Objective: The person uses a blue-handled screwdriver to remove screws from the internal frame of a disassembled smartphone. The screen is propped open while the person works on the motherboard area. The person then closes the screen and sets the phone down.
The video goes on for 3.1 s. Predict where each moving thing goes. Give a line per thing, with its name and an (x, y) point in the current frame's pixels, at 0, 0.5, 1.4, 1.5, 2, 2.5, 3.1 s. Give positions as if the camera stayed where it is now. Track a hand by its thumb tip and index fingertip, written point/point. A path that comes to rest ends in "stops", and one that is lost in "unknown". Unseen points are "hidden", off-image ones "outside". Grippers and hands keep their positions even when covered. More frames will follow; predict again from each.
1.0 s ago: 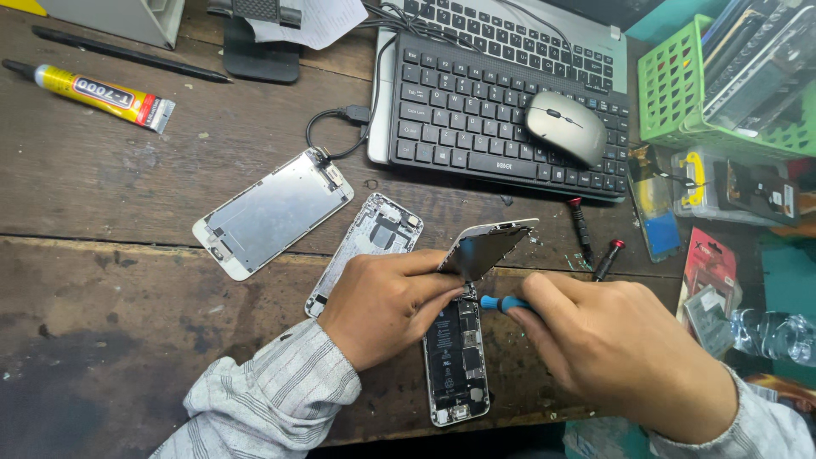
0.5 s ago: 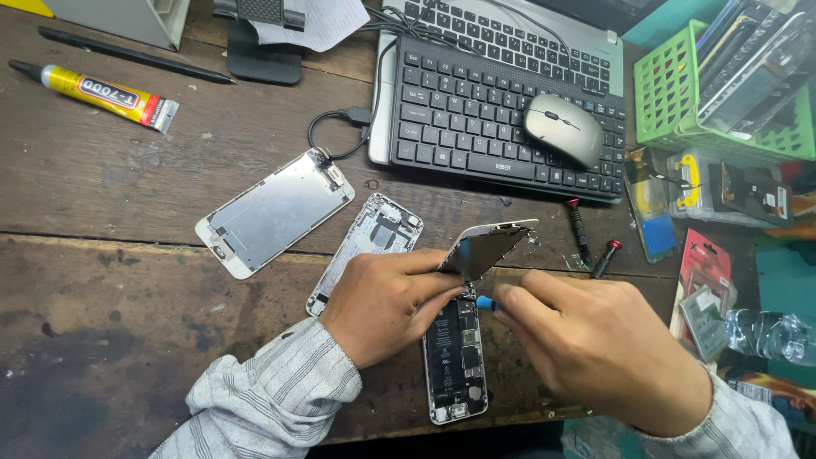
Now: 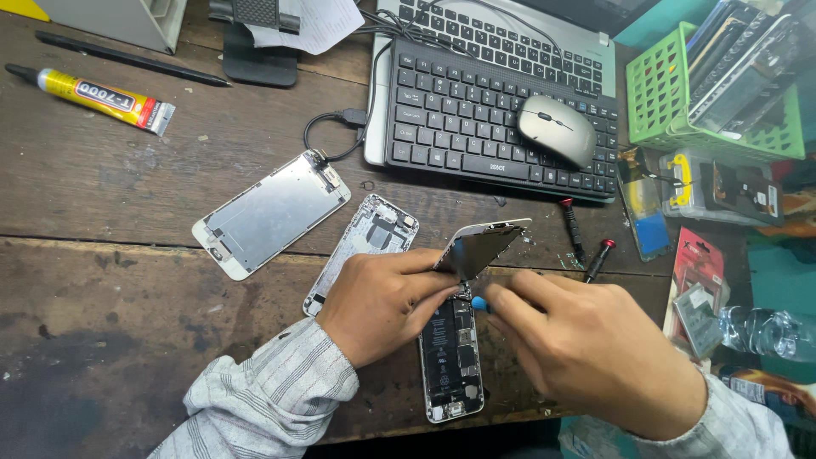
blue-handled screwdriver: (482, 303) (481, 303) (500, 310) (541, 307) (554, 324) (574, 319) (601, 311)
white smartphone with liftable screen and black battery: (455, 325) (455, 326) (460, 327) (460, 319) (475, 325) (483, 329) (501, 359)
left hand: (452, 287)/(459, 285) (454, 290)/(461, 284) (453, 286)/(460, 283) (453, 286)/(456, 279) (458, 287)/(473, 289) (437, 298)/(448, 293) (461, 240)/(458, 232)
right hand: (492, 321)/(490, 296) (489, 315)/(487, 286) (491, 325)/(487, 282) (548, 321)/(528, 287) (545, 333)/(553, 322) (499, 258)/(513, 230) (534, 369)/(518, 366)

